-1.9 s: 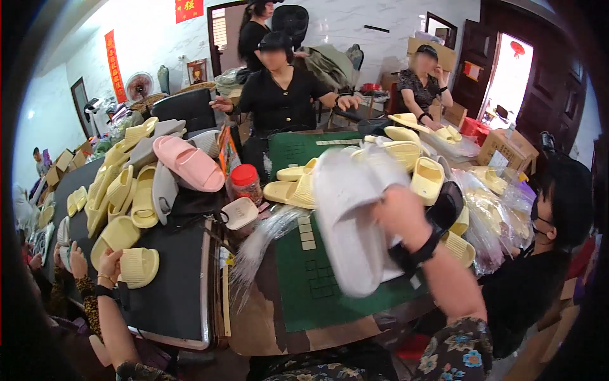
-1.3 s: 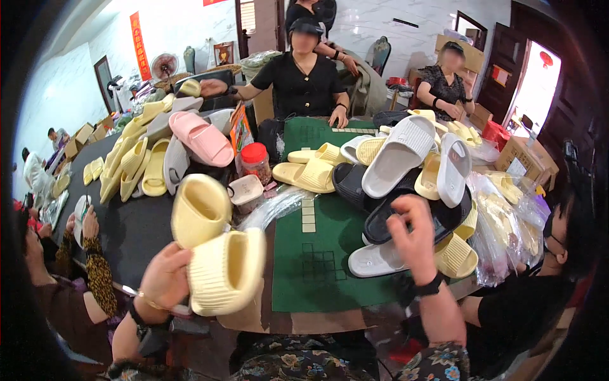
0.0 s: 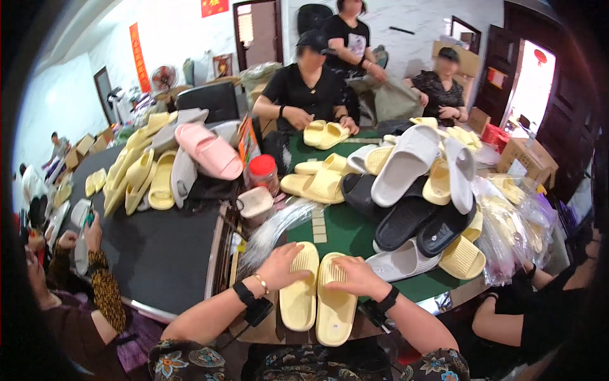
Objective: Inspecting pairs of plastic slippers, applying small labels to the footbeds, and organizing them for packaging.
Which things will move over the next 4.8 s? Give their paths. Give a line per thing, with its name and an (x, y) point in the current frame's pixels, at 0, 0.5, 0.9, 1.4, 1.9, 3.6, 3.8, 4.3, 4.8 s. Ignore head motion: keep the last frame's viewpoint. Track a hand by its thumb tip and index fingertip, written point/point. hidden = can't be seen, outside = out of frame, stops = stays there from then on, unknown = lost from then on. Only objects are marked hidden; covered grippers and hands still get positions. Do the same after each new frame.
yellow ribbed slipper: (299, 288) (300, 300) (301, 303) (319, 315) (325, 314) (294, 302) stops
yellow ribbed slipper: (336, 300) (340, 301) (340, 301) (349, 310) (343, 289) (335, 300) (335, 301) (335, 301) (336, 293)
left hand: (306, 273)/(301, 246) (315, 283)/(309, 263) (310, 260)/(311, 250) (323, 252)/(321, 249) (324, 250)/(320, 252) (296, 256)/(295, 255) (297, 258)/(296, 256) (295, 254)/(294, 248) (303, 267)/(299, 258)
right hand: (329, 286)/(335, 260) (331, 257)/(326, 255) (313, 250)/(311, 242) (329, 256)/(329, 255) (333, 251)/(333, 250) (304, 261)/(307, 257) (304, 261)/(307, 257) (309, 256)/(312, 251) (305, 303)/(326, 304)

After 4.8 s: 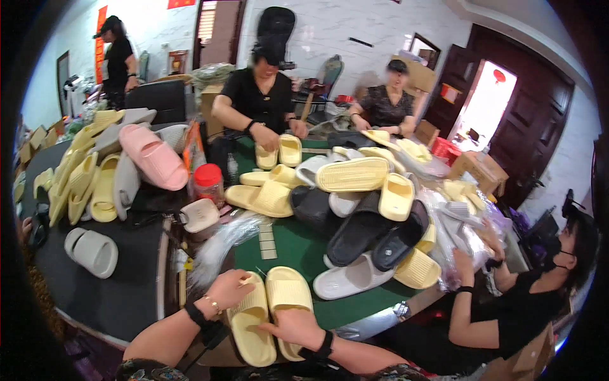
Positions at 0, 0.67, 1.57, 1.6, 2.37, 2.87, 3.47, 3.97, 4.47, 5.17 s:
yellow ribbed slipper: (250, 320) (403, 178) (383, 190) stops
yellow ribbed slipper: (290, 310) (443, 172) (348, 187) stops
light gray slipper: (91, 252) (91, 252) (91, 252) (91, 252) (164, 296) (293, 321) (277, 313) (260, 316) (260, 310) (254, 309)
light gray slipper: hidden hidden hidden hidden (134, 231) (332, 272) (376, 281) (301, 313) stops
left hand: (253, 287)/(248, 277) (235, 260)/(235, 255) (180, 228)/(174, 217) (166, 228)/(158, 215) (174, 329)/(140, 284) (271, 347)/(263, 308) (213, 306)/(205, 286) (254, 285)/(238, 256) (242, 308)/(242, 286) (238, 240)/(229, 241)
right hand: (261, 324)/(282, 323) (432, 167)/(437, 176) (431, 171)/(432, 170) (434, 173)/(435, 168) (317, 264)/(329, 229) (348, 269)/(343, 260) (414, 268)/(400, 260) (303, 282)/(307, 262) (310, 297)/(308, 279) (311, 311)/(309, 294)

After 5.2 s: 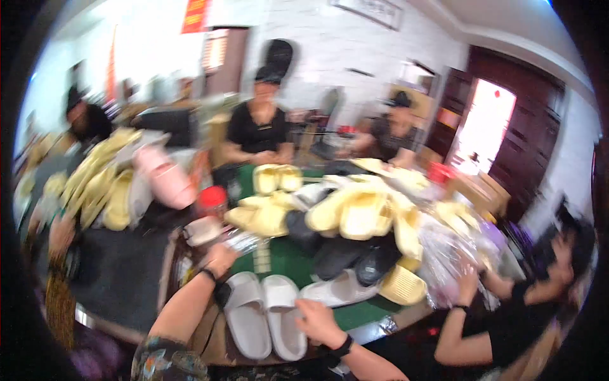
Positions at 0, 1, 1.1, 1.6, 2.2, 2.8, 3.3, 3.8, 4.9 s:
thin clear plastic tie: hidden hidden hidden hidden hidden hidden hidden (221, 246) (272, 359)
left hand: (237, 254)/(228, 255) (207, 232)/(205, 233) (217, 248)/(213, 246) (227, 236)/(227, 242) (189, 210)/(191, 215) (199, 240)/(199, 245) (178, 240)/(182, 246) (174, 255)/(183, 257) (253, 347)/(251, 358)
right hand: (297, 320)/(297, 303) (299, 316)/(298, 301) (298, 317)/(297, 301) (293, 323)/(295, 302) (292, 324)/(294, 302) (253, 270)/(240, 254) (239, 272)/(229, 260) (234, 246)/(230, 240) (285, 357)/(292, 356)

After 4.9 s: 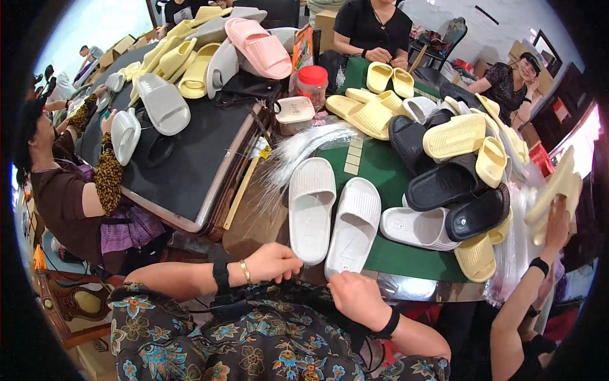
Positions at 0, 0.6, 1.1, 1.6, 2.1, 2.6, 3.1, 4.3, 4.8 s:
light gray slipper: (311, 210) (311, 210) (313, 210) (314, 222) (312, 225) (315, 227) (312, 227) stops
light gray slipper: (353, 229) (351, 233) (355, 231) (350, 243) (346, 246) (350, 250) stops
thin clear plastic tie: (316, 283) (325, 220) (336, 226) (354, 235) hidden hidden hidden (336, 191) (325, 199)
left hand: (302, 262)/(295, 273) (311, 211)/(309, 226) (311, 217)/(308, 191) (318, 239)/(323, 205) (311, 174)/(305, 176) (290, 241)/(286, 239) (280, 244)/(280, 242) (320, 233)/(317, 232) (317, 235)/(314, 232)
right hand: (331, 286)/(339, 287) (342, 237)/(346, 232) (349, 242)/(353, 226) (360, 251)/(370, 225) (378, 215)/(384, 203) (373, 210)/(379, 213) (370, 209)/(374, 204) (343, 183)/(344, 181) (321, 182)/(330, 177)

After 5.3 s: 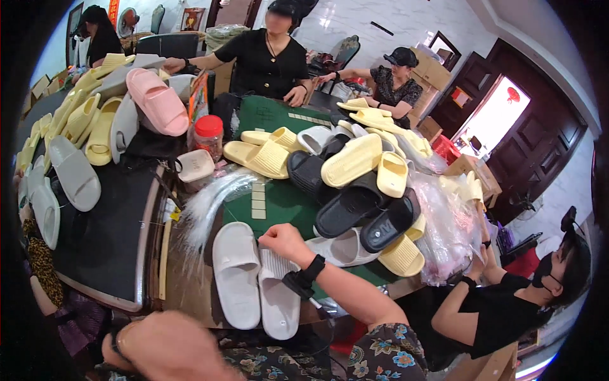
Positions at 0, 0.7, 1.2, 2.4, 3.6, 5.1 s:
left hand: (242, 331)/(250, 319) (301, 322)/(302, 313) (265, 278)/(257, 275) (256, 232)/(256, 235) (253, 237)/(253, 241) (257, 239)/(258, 239)

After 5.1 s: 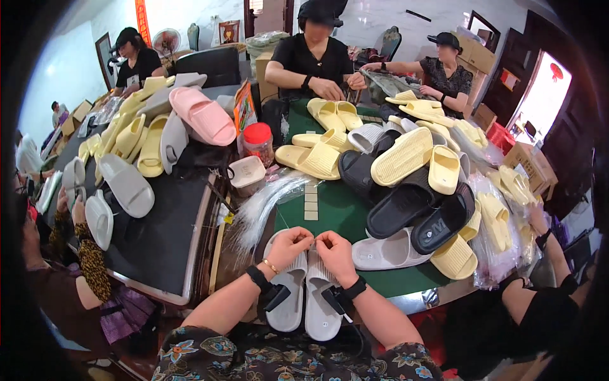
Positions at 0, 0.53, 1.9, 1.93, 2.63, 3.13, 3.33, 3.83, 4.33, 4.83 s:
light gray slipper: (285, 281) (285, 281) (285, 281) (285, 281) (338, 203) (435, 151) stops
light gray slipper: (324, 291) (324, 291) (325, 286) (324, 285) (394, 187) (418, 121) stops
light gray slipper: (99, 220) (99, 220) (99, 220) (99, 220) (99, 220) (97, 207) (90, 199) (66, 115) (306, 230) (341, 256)
light gray slipper: (127, 185) (127, 185) (127, 185) (127, 185) (127, 185) (127, 185) (127, 185) (108, 222) (260, 292) (293, 274)
left hand: (310, 240)/(311, 240) (315, 242)/(314, 240) (131, 199)/(112, 188) (128, 203)/(108, 188) (101, 215)/(82, 204) (96, 209)/(80, 206) (88, 198)/(77, 198) (55, 180)/(53, 140) (264, 236)/(279, 187) (283, 266)/(277, 233)
right hand: (319, 241)/(319, 241) (320, 243)/(319, 243) (327, 300)/(338, 294) (322, 299)/(335, 294) (369, 201)/(378, 211) (372, 207)/(381, 209) (360, 226)/(367, 225) (361, 215)/(374, 184) (368, 268)/(363, 220) (355, 267)/(360, 251)

